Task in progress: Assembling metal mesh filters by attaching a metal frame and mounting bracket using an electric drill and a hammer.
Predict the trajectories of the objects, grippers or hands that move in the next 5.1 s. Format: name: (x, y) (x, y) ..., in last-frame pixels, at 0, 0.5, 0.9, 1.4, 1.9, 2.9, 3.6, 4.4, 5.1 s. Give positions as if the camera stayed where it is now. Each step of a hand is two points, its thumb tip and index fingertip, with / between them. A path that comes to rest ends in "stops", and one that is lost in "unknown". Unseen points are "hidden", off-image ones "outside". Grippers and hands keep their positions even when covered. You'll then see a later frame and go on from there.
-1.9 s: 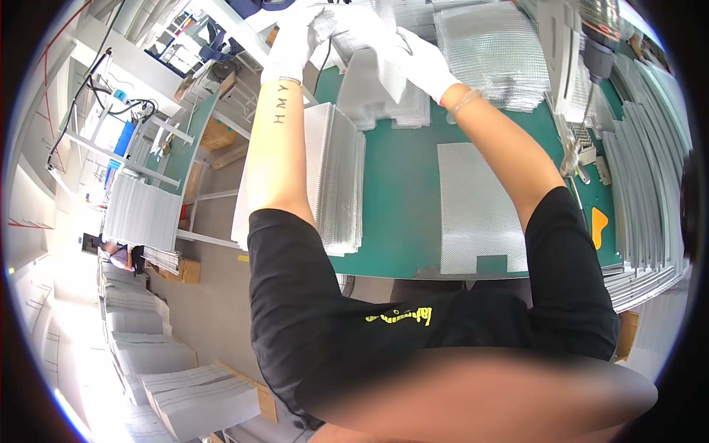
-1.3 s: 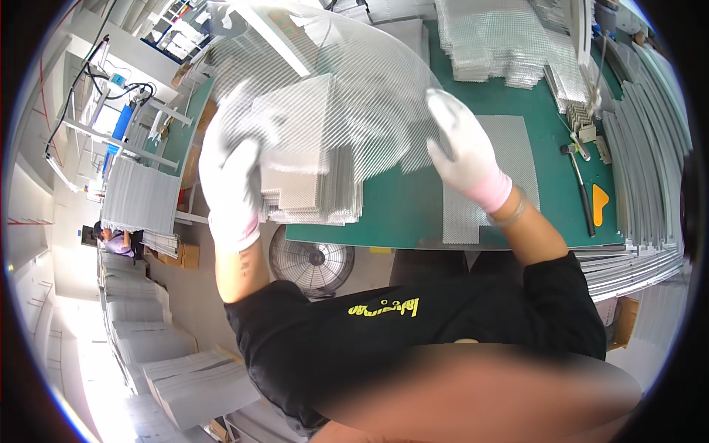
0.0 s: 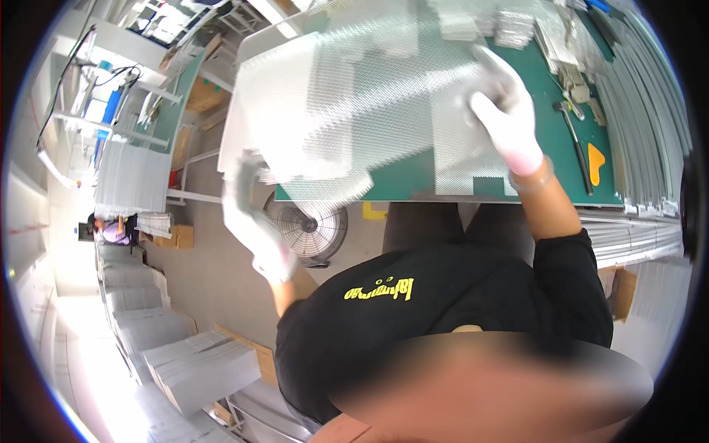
notched metal mesh sheet: (354, 100) (480, 123) (476, 131) (475, 134) (472, 132) (479, 127) (479, 127) (479, 127) hidden
notched metal mesh sheet: hidden hidden hidden hidden hidden hidden hidden (560, 17) (484, 116)
left hand: (254, 176)/(244, 156) (448, 179)/(424, 152) (449, 180)/(426, 155) (446, 180)/(425, 155) (446, 183)/(424, 157) (470, 188)/(465, 168) (479, 189)/(463, 167) (455, 168)/(461, 163) (448, 184)/(425, 157)
right hand: (469, 95)/(470, 49) (527, 161)/(535, 138) (519, 161)/(527, 141) (517, 166)/(526, 144) (515, 166)/(525, 145) (562, 10)/(574, 3) outside outside (537, 179)/(539, 157)

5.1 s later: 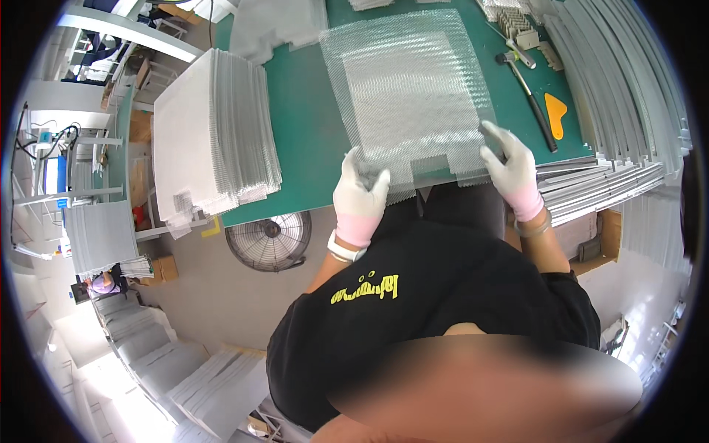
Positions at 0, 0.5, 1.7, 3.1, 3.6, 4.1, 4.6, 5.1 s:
notched metal mesh sheet: hidden hidden (170, 176) (413, 134) (406, 140) (415, 100) stops
left hand: (386, 175)/(356, 151) (389, 158)/(355, 133) (282, 222)/(282, 213) (371, 155)/(334, 119) (369, 168)/(339, 126) (387, 140)/(365, 112) (385, 145)/(368, 118) (381, 144)/(375, 116)
right hand: (488, 150)/(486, 125) (473, 140)/(473, 117) (190, 147)/(171, 121) (484, 143)/(488, 99) (487, 146)/(492, 105) (473, 127)/(478, 95) (466, 135)/(471, 104) (479, 67)/(479, 57)

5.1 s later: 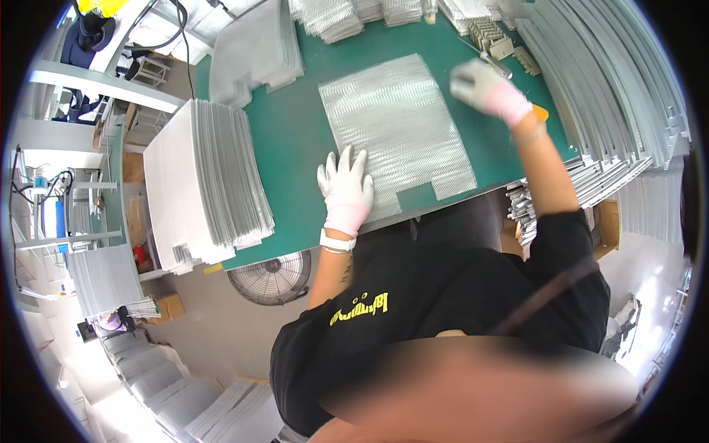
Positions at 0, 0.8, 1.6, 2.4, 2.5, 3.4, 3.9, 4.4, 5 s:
notched metal mesh sheet: hidden outside (390, 128) (394, 131) (394, 129) (402, 150) (397, 153) stops
gray-green mounting bracket: hidden hidden hidden hidden hidden hidden (467, 93) (431, 226) (431, 229)
left hand: (367, 177)/(358, 151) (371, 188)/(349, 156) (365, 196)/(327, 172) (384, 188)/(352, 158) (385, 187)/(352, 158) (413, 268)/(421, 266) (392, 224)/(404, 222) (400, 223)/(402, 217) (403, 228)/(402, 218)
right hand: (457, 88)/(456, 76) outside (468, 176)/(478, 127) (454, 165)/(459, 135) (453, 165)/(458, 135) (509, 54)/(493, 30) (475, 100)/(470, 88) (434, 226)/(429, 221) (435, 226)/(426, 223)

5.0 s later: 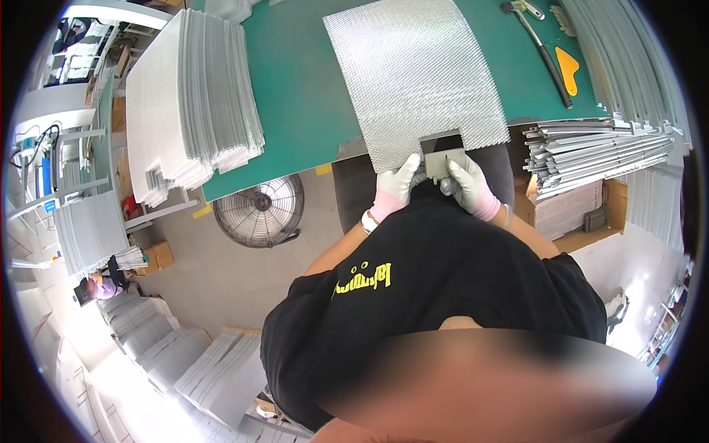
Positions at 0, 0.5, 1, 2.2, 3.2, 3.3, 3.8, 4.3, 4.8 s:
notched metal mesh sheet: (417, 75) (416, 77) (415, 78) (408, 78) (427, 91) (429, 91) (430, 92) (430, 92) (432, 71)
gray-green mounting bracket: (444, 163) (442, 158) (442, 160) (427, 166) (474, 162) (475, 163) (473, 163) (476, 160) (457, 136)
left hand: (413, 158)/(412, 148) (414, 157)/(412, 148) (412, 159)/(409, 154) (420, 165)/(427, 166) (470, 142)/(478, 106) (470, 141)/(479, 108) (471, 141)/(479, 109) (467, 138)/(475, 105) (451, 112)/(466, 86)
right hand: (449, 159)/(439, 157) (448, 156)/(435, 160) (441, 161)/(442, 163) (455, 145)/(449, 164) (485, 147)/(469, 149) (487, 149)/(471, 149) (489, 154)/(476, 146) (468, 148)/(463, 146) (453, 151)/(442, 159)

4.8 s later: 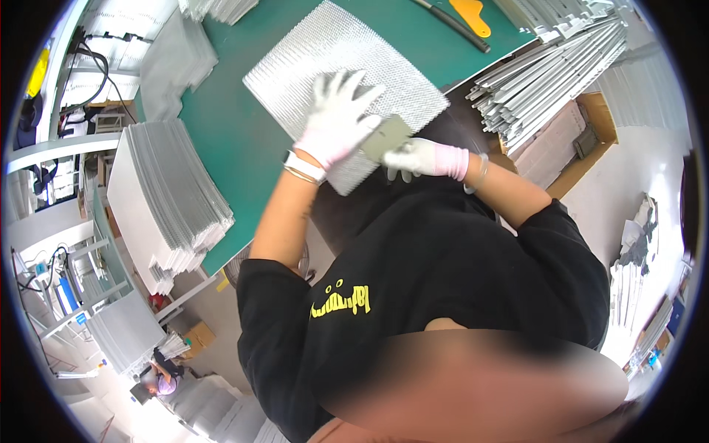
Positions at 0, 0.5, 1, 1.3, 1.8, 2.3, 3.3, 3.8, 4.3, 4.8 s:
notched metal mesh sheet: (341, 89) (319, 77) (319, 77) (319, 77) (319, 77) (319, 68) (301, 58) (299, 56) (297, 53) (300, 50)
gray-green mounting bracket: (385, 138) (356, 122) (356, 122) (356, 122) (356, 122) (356, 122) (320, 106) (319, 100) (317, 96) (320, 94)
bendable metal frame strip: hidden (533, 93) (390, 184) (386, 249) (454, 208) (455, 187) (463, 200) stops
left hand: (377, 117)/(380, 85) (429, 189)/(430, 164) (185, 295)/(210, 269) (246, 234)/(292, 211) (299, 186)/(303, 181) (275, 81)/(250, 88) (374, 68)/(379, 62) (370, 60)/(373, 50) (367, 56)/(370, 47) (373, 54)/(373, 48)
right hand: (395, 151)/(393, 161) (468, 125)/(469, 120) (538, 84)/(499, 78) (644, 72)/(623, 52) outside (349, 35)/(358, 19) (420, 114)/(409, 80) (414, 104)/(410, 70) (414, 114)/(406, 82) (417, 117)/(409, 84)

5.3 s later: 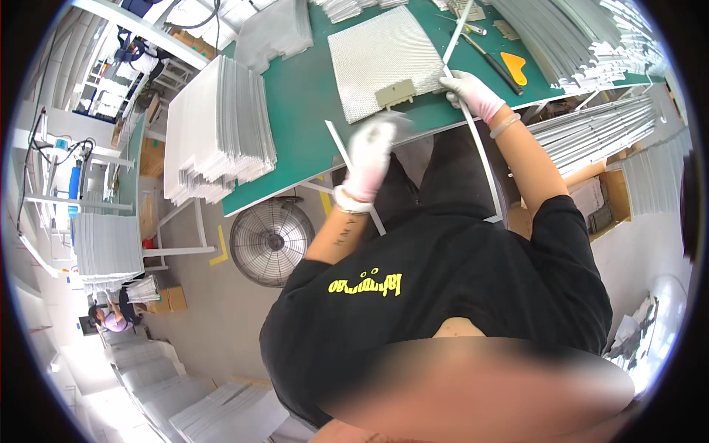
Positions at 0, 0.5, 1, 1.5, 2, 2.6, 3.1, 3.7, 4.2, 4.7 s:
notched metal mesh sheet: (383, 58) (376, 62) (371, 46) (225, 65) outside outside outside outside outside (315, 15)
gray-green mounting bracket: (394, 93) (389, 96) (387, 88) (308, 153) (306, 6) (328, 21) (339, 30) (340, 39) (357, 67) (349, 67)
bendable metal frame strip: (487, 219) (480, 225) (479, 219) (409, 203) (370, 121) (368, 113) (371, 108) (367, 101) (372, 108) (360, 96)
left hand: (386, 122)/(393, 113) (340, 115)/(339, 104) (328, 113)/(327, 100) (250, 207)/(230, 189) (239, 69)/(223, 53) (269, 55)/(263, 61) (268, 58)/(260, 62) (266, 66)/(254, 61) (295, 88)/(286, 72) (275, 67)/(267, 64)
right hand: (438, 78)/(437, 80) (440, 82)/(436, 82) (451, 71)/(442, 70) (395, 86)/(370, 53) outside outside outside (420, 4)/outside (426, 29)/(415, 14) (424, 6)/(423, 6)

